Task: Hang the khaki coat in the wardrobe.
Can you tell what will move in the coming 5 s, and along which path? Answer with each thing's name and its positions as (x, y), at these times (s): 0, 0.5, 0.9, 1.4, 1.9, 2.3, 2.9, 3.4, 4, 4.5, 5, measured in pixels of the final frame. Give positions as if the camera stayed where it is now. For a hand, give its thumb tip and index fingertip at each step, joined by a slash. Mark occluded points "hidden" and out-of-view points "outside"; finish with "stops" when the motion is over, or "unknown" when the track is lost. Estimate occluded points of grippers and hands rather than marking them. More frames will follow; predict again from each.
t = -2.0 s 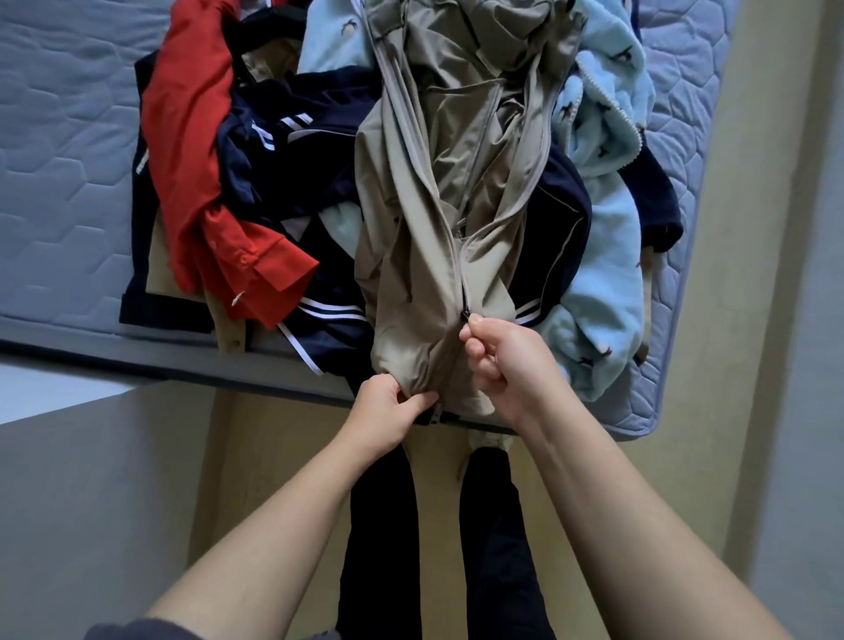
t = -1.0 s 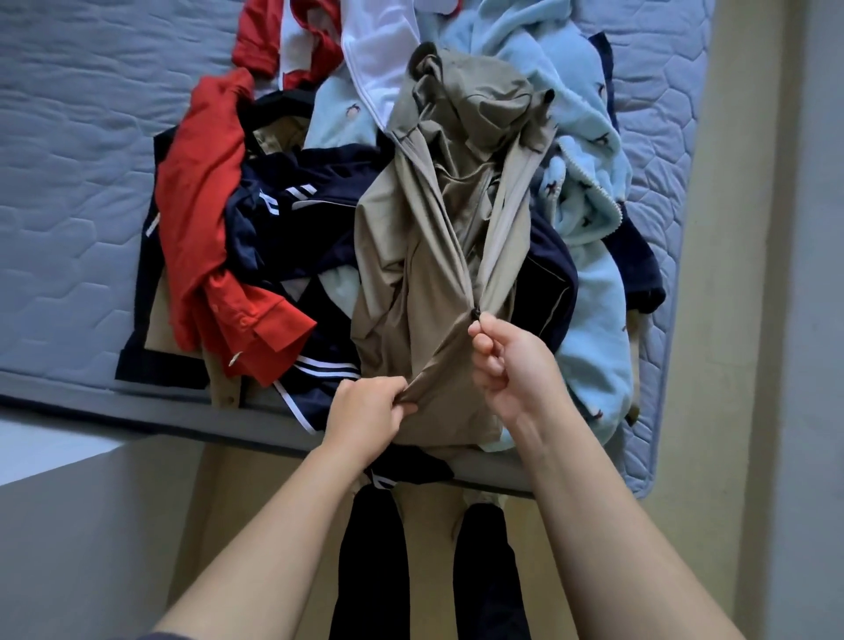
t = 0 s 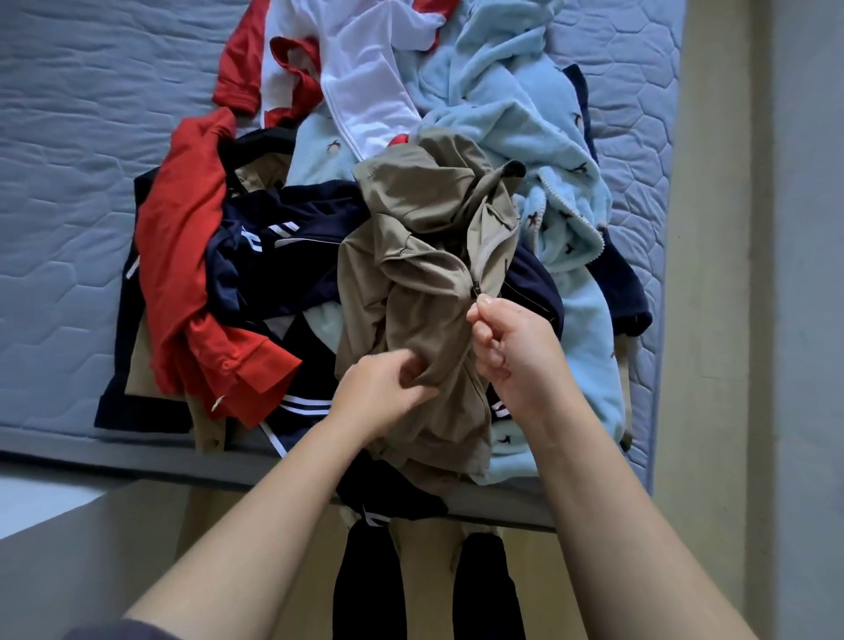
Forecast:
khaki zip-up coat: (429, 290) (434, 305) (440, 311) (430, 302) (378, 362) (385, 624) hidden hidden hidden hidden hidden
left hand: (437, 386)/(419, 384) (392, 409)/(375, 403) (415, 251)/(417, 260) (381, 141)/(446, 151) outside/(59, 97) unknown
right hand: (473, 300)/(468, 317) (461, 317)/(456, 339) (467, 325)/(463, 355) (457, 305)/(444, 323) (597, 176)/(609, 163) outside/(808, 346) unknown

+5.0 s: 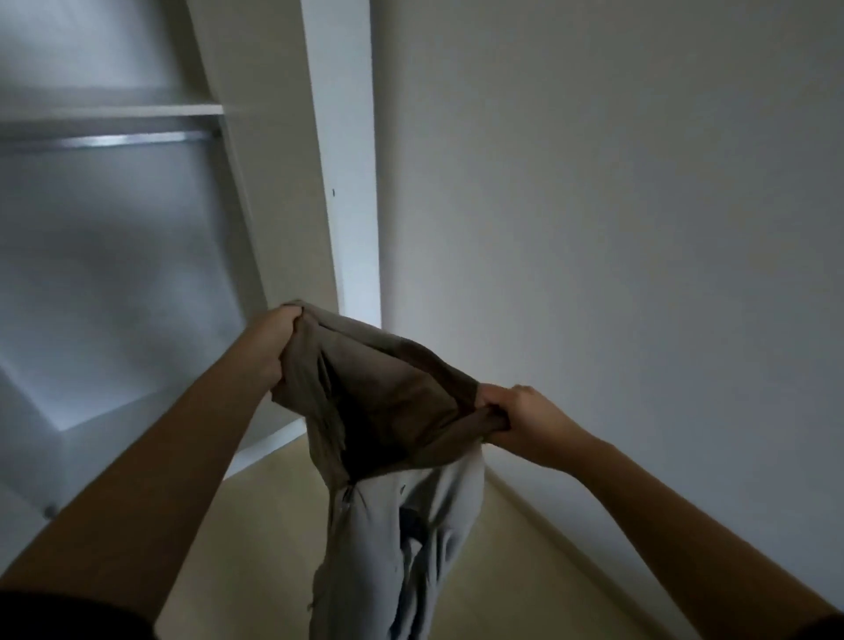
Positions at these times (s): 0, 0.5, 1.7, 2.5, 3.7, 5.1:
khaki zip-up coat: (389, 468) (214, 415) outside outside outside outside
white wire hanger: hidden hidden hidden outside (5, 214) (77, 256)
left hand: (301, 305)/(312, 320) (100, 304)/(107, 313) outside outside outside outside
right hand: (483, 430)/(484, 424) (284, 334)/(274, 348) (21, 273)/(25, 283) outside (32, 230)/(21, 236) (105, 235)/(99, 245)

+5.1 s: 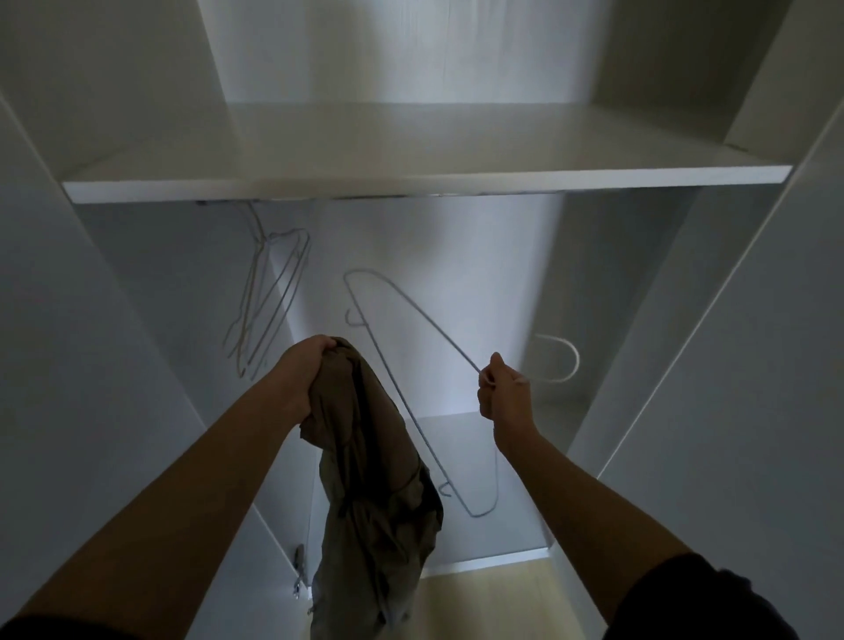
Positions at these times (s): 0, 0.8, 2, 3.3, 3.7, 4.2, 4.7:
khaki zip-up coat: (369, 488) (435, 548) (541, 618) (604, 547) (579, 488) (542, 421) (528, 348)
white wire hanger: (455, 389) (457, 420) (570, 481) (594, 360) (569, 336) (541, 303) (538, 247)
left hand: (336, 344)/(339, 357) (327, 333)/(348, 343) (379, 333)/(370, 333) (502, 475)/(511, 478) (534, 455)/(527, 459) (501, 402)/(499, 407) (495, 333)/(498, 335)
right hand: (492, 359)/(493, 386) (492, 426)/(506, 460) (552, 457)/(591, 505) (583, 351)/(592, 382) (554, 331)/(559, 356) (537, 304)/(535, 316) (534, 243)/(532, 259)

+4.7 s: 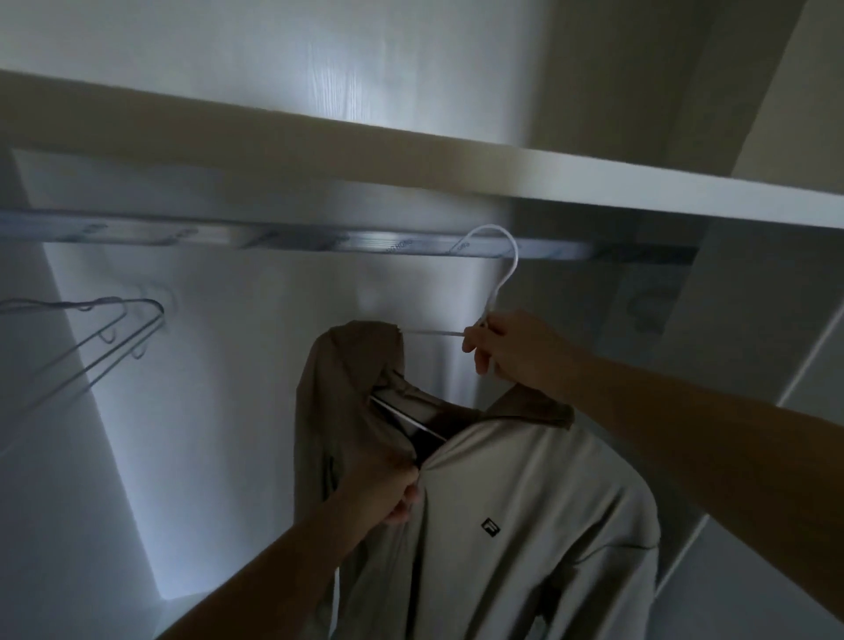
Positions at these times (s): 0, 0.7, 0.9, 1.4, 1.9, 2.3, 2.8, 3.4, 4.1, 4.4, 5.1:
khaki zip-up coat: (468, 508) (464, 471) (462, 475) (432, 475) (413, 484) (423, 476) (427, 460) (450, 446) (501, 486) (515, 487) (468, 452)
white wire hanger: (475, 333) (460, 313) (458, 318) (450, 318) stops
left hand: (412, 474)/(417, 480) (398, 426)/(402, 436) (402, 426)/(402, 439) (379, 460)/(379, 467) (375, 467)/(371, 469) (397, 470)/(381, 488) (390, 478)/(385, 480) (407, 346)/(412, 338) (499, 348)/(477, 365) (485, 350)/(469, 356) (457, 355)/(448, 380)
right hand: (469, 326)/(467, 351) (454, 311)/(456, 323) (458, 312)/(458, 325) (411, 471)/(393, 461) (391, 440)/(391, 445) (413, 399)/(418, 410) (436, 360)/(441, 352) (495, 411)/(490, 388) (573, 479)/(597, 466) (590, 456)/(614, 461) (538, 426)/(535, 433)

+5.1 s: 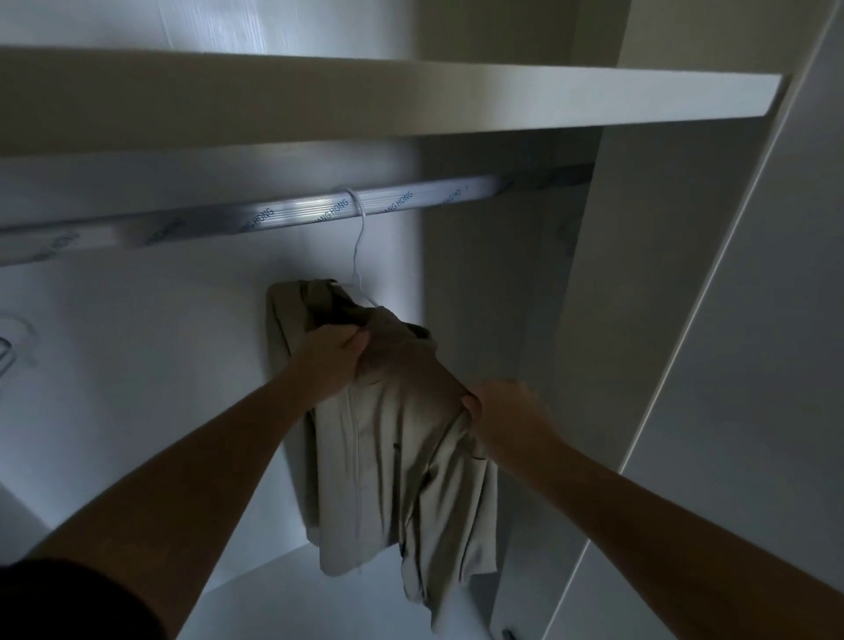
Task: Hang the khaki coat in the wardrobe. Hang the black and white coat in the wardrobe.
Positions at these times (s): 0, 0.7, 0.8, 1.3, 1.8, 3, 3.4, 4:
khaki zip-up coat: (389, 435) (377, 465) (380, 476) outside hidden hidden hidden hidden
left hand: (366, 329)/(360, 360) (373, 331)/(372, 313) (384, 341)/(382, 312) outside unknown
right hand: (464, 388)/(465, 394) (409, 405)/(414, 427) (430, 406)/(429, 419) outside unknown

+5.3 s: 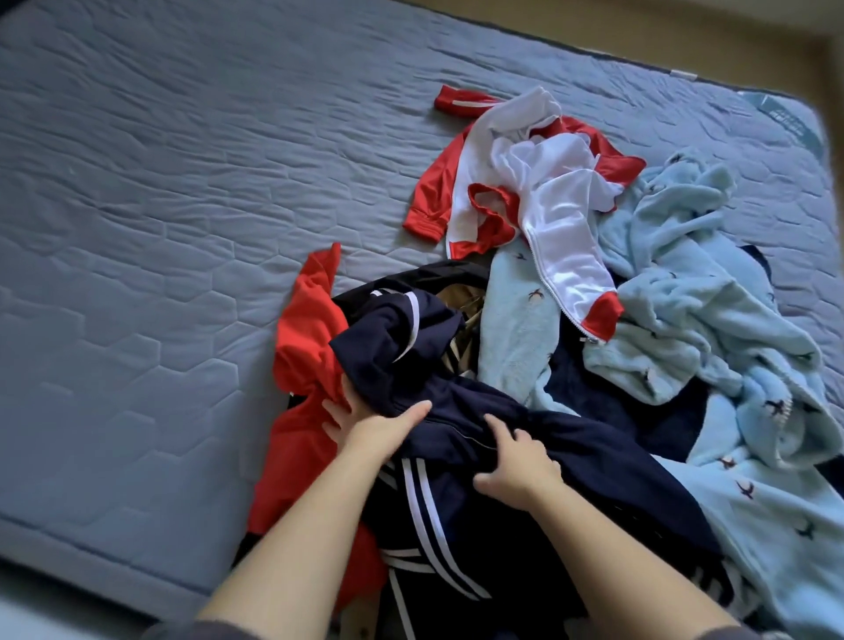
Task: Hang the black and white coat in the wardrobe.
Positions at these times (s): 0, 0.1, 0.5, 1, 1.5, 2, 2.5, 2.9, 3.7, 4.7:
plain red garment: (303, 409) (303, 409) (296, 536) (117, 402) (117, 402) (117, 402) (117, 402) (117, 402) hidden hidden
navy jacket with white stripes: (488, 455) (478, 456) (386, 432) (236, 410) (252, 402) (252, 402) (252, 402) (252, 402) (252, 402) hidden
light blue fleece garment: (705, 343) (705, 343) (705, 343) (705, 343) (688, 409) (695, 377) (738, 411) (818, 362) hidden hidden
black and white coat: hidden hidden (413, 425) (413, 425) (548, 468) (652, 496) (800, 532) hidden hidden hidden
left hand: (423, 402)/(343, 383) (378, 409)/(335, 387) (271, 387)/(267, 379) (235, 418)/(211, 397) (481, 470)/(474, 432) (548, 455)/(536, 423) (567, 365)/(581, 391) outside unknown
right hand: (477, 479)/(490, 416) (482, 495)/(481, 423) (399, 460)/(386, 433) (326, 431)/(329, 411) (579, 463)/(568, 419) (695, 457)/(678, 405) (575, 513)/(593, 446) (802, 483)/(771, 416) unknown

